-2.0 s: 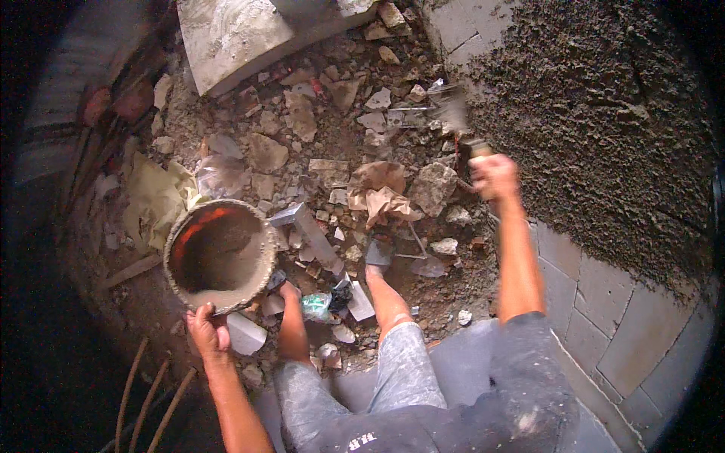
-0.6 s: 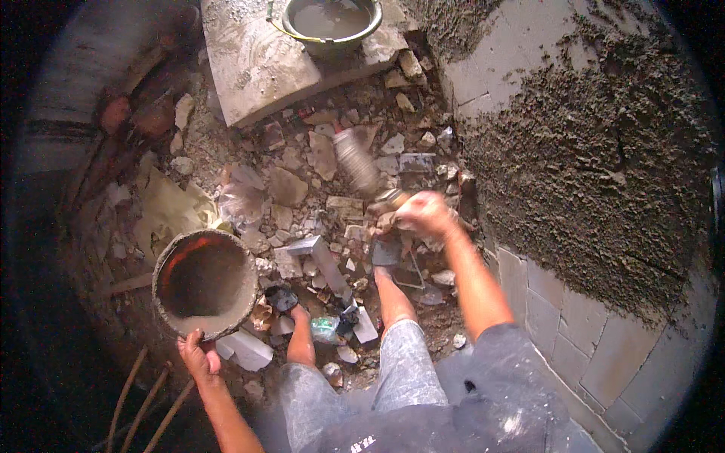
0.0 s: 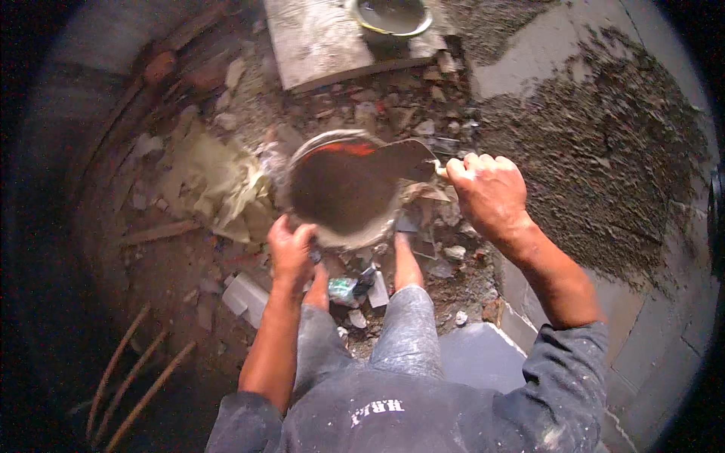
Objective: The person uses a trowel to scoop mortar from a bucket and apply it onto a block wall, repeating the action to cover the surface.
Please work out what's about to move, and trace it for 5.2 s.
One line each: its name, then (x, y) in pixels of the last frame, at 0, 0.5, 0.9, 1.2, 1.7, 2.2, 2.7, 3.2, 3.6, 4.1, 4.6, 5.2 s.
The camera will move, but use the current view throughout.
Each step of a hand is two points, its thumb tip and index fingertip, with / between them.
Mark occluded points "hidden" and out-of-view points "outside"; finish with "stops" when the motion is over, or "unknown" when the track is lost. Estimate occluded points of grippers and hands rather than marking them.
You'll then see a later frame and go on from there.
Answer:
mortar-caked orange bucket: (343, 188) (295, 184) (274, 207) (321, 196) (301, 200) (253, 224) (334, 206) (283, 202) (240, 243) (321, 213) (294, 191) (250, 236)
steel trowel with wooden handle: (408, 162) (322, 200) (524, 107) (511, 116) (336, 220) (474, 106) (504, 190) (301, 231) (424, 120) (451, 164) (318, 208) (688, 144)
left hand: (311, 226)/(304, 216) (260, 236)/(247, 226) (256, 254)/(245, 246) (289, 239)/(280, 233) (260, 247)/(253, 234) (231, 278)/(220, 272) (289, 254)/(282, 241) (237, 258)/(226, 244) (225, 293)/(215, 283) (286, 256)/(279, 245) (247, 249)/(242, 236) (224, 290)/(215, 285)
right hand: (459, 177)/(465, 176) (389, 227)/(397, 212) (533, 145)/(535, 146) (571, 175)/(574, 169) (383, 238)/(398, 224) (515, 147)/(513, 146) (573, 236)/(574, 224) (373, 271)/(390, 253) (470, 156)/(468, 158) (516, 194)/(527, 184) (381, 249)/(395, 232) (683, 193)/(680, 189)

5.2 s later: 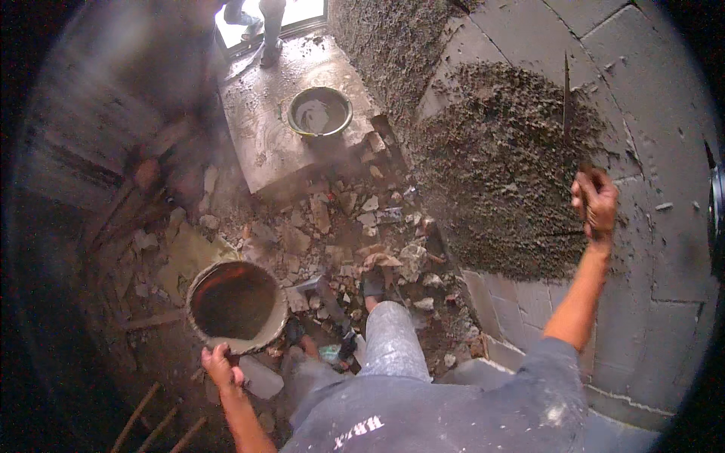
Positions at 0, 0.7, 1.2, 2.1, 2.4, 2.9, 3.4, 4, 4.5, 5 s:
mortar-caked orange bucket: (237, 307) (250, 311) (222, 275) (246, 295) (254, 309) (235, 289) (198, 296) (250, 270) (222, 262) (218, 247)
steel trowel with wooden handle: (569, 127) (278, 311) (235, 317) (432, 243) (281, 302) (260, 304) (301, 172) (330, 218) (267, 244) (220, 269)
left hand: (222, 344)/(216, 342) (231, 327)/(221, 338) (210, 326)/(203, 319) (221, 331)/(214, 320) (226, 324)/(223, 320) (208, 329)/(204, 318) (195, 347)/(185, 336) (225, 306)/(220, 297) (200, 281)/(192, 293) (180, 294)/(174, 282)
right hand: (577, 175)/(575, 172) (324, 308)/(325, 301) (305, 338)/(314, 320) (499, 297)/(512, 283) (340, 305)/(347, 300) (312, 332)/(323, 317) (386, 167)/(379, 160) (412, 228)/(416, 215) (315, 244)/(322, 236) (271, 290)/(280, 276)

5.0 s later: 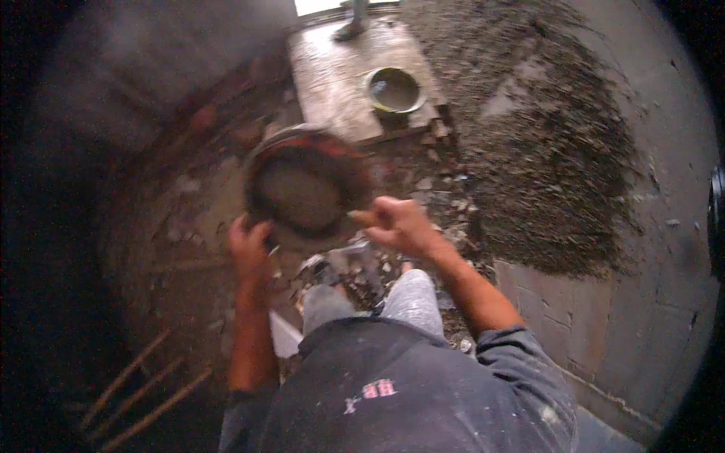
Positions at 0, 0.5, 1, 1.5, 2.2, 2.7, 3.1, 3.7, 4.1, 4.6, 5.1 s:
mortar-caked orange bucket: (309, 188) (285, 233) (356, 184) (323, 163) (265, 171) (332, 163) (355, 170) (318, 166) (242, 187) (301, 189) (325, 173)
steel trowel with wooden handle: (317, 206) (471, 128) (431, 154) (370, 142) (337, 134) (576, 115) (378, 185) (329, 190) (358, 141) (558, 85) (347, 193)
left hand: (260, 228)/(250, 217) (261, 274)/(246, 269) (323, 204)/(320, 199) (300, 182)/(287, 192) (233, 210)/(221, 204) (294, 187)/(288, 183) (323, 188)/(321, 181) (270, 197)/(264, 182) (218, 241)/(212, 233) (270, 224)/(262, 222) (303, 201)/(300, 193)
right hand: (368, 231)/(377, 220) (498, 153)/(497, 156) (485, 174)/(491, 171) (415, 158)/(416, 156) (401, 158)/(400, 153) (592, 168)/(594, 163) (418, 203)/(420, 198) (367, 214)/(379, 208) (418, 166)/(413, 160) (580, 134)/(581, 132) (389, 213)/(390, 202)

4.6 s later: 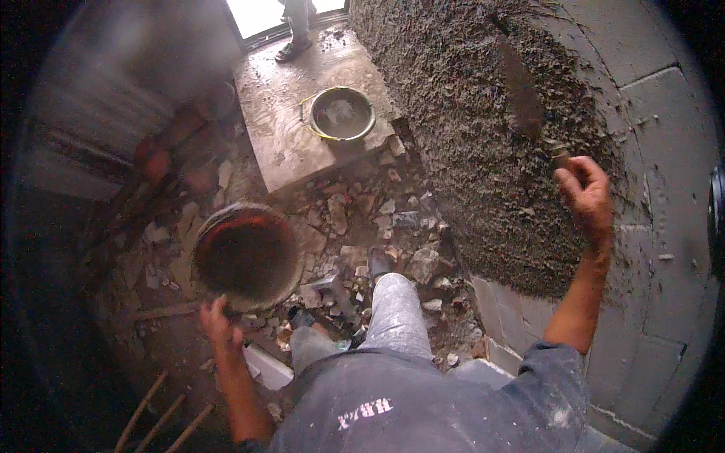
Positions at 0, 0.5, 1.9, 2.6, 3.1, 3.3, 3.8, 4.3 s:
mortar-caked orange bucket: (247, 256) (251, 262) (241, 314) (221, 294) (143, 321) (139, 328) (148, 332) (151, 329)
steel trowel with wooden handle: (528, 108) (278, 279) (480, 125) (221, 287) (165, 324) (160, 306) (182, 341) (197, 320)
left hand: (221, 299)/(216, 294) (237, 291)/(234, 282) (221, 346)/(224, 348) (186, 283)/(188, 274) (113, 316)/(115, 311) (112, 325)/(106, 309) (121, 324)/(117, 312) (132, 327)/(128, 321)
right hand: (556, 172)/(558, 168) (323, 297)/(322, 286) (492, 164)/(494, 164) (260, 318)/(257, 308) (221, 352)/(204, 336) (214, 338)/(193, 317) (223, 355)/(215, 328) (221, 338)/(240, 323)

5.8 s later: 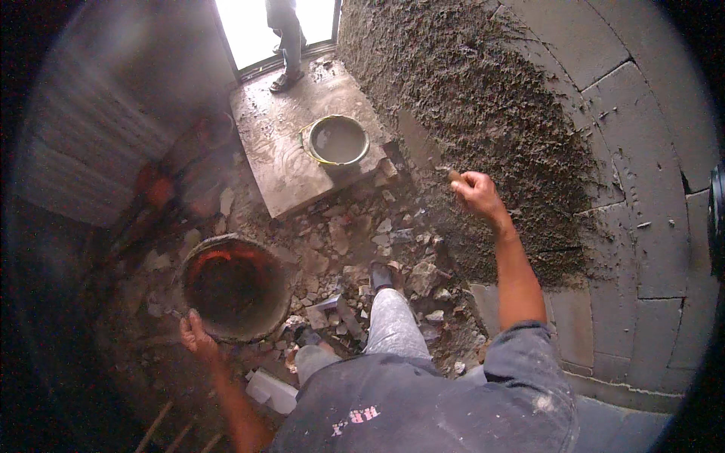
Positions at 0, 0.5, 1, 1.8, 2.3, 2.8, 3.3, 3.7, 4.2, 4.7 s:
mortar-caked orange bucket: (236, 288) (246, 332) (260, 309) (272, 314) (279, 322) (276, 324) (291, 320) (285, 328) (289, 325) (282, 331)
steel trowel with wooden handle: (426, 149) (469, 83) (494, 76) (462, 70) (510, 85) (408, 129) (468, 81) (474, 78) (543, 116) (408, 141)
left hand: (189, 314)/(193, 315) (212, 353)/(217, 361) (226, 332)/(228, 337) (242, 337)/(244, 339) (249, 342)/(251, 345) (249, 346)/(251, 346) (261, 344)/(263, 345) (260, 352)/(262, 355) (261, 346)/(262, 353) (259, 355)/(261, 359)
right hand: (455, 183)/(460, 187) (484, 107)/(489, 112) (516, 114)/(523, 110) (479, 98)/(485, 100) (521, 123)/(529, 119) (462, 131)/(457, 125) (480, 114)/(485, 113) (484, 108)/(488, 108) (550, 158)/(557, 150) (458, 137)/(451, 131)

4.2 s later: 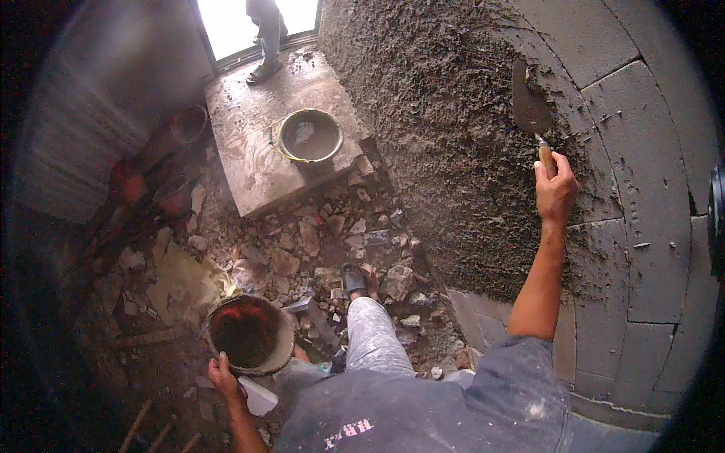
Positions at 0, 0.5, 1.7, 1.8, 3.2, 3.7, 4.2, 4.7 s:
mortar-caked orange bucket: (249, 334) (244, 340) (117, 349) (118, 351) (107, 364) (102, 371) (144, 360) (184, 318)
steel trowel with wooden handle: (531, 113) (370, 139) (134, 364) (141, 368) (143, 342) (138, 325) (193, 354) (210, 335)
left hand: (222, 355)/(223, 362) (220, 365)/(223, 369) (84, 358)/(98, 365) (84, 359)/(97, 367) (88, 372)/(95, 376) (77, 375)/(86, 376) (115, 354)/(122, 361) (145, 347)/(146, 340)
right hand: (538, 161)/(546, 152) (429, 134)/(421, 127) (200, 384)/(169, 374) (195, 379)/(163, 367) (198, 361)/(165, 334) (200, 367)/(201, 343) (216, 370)/(236, 353) (265, 355)/(269, 343)

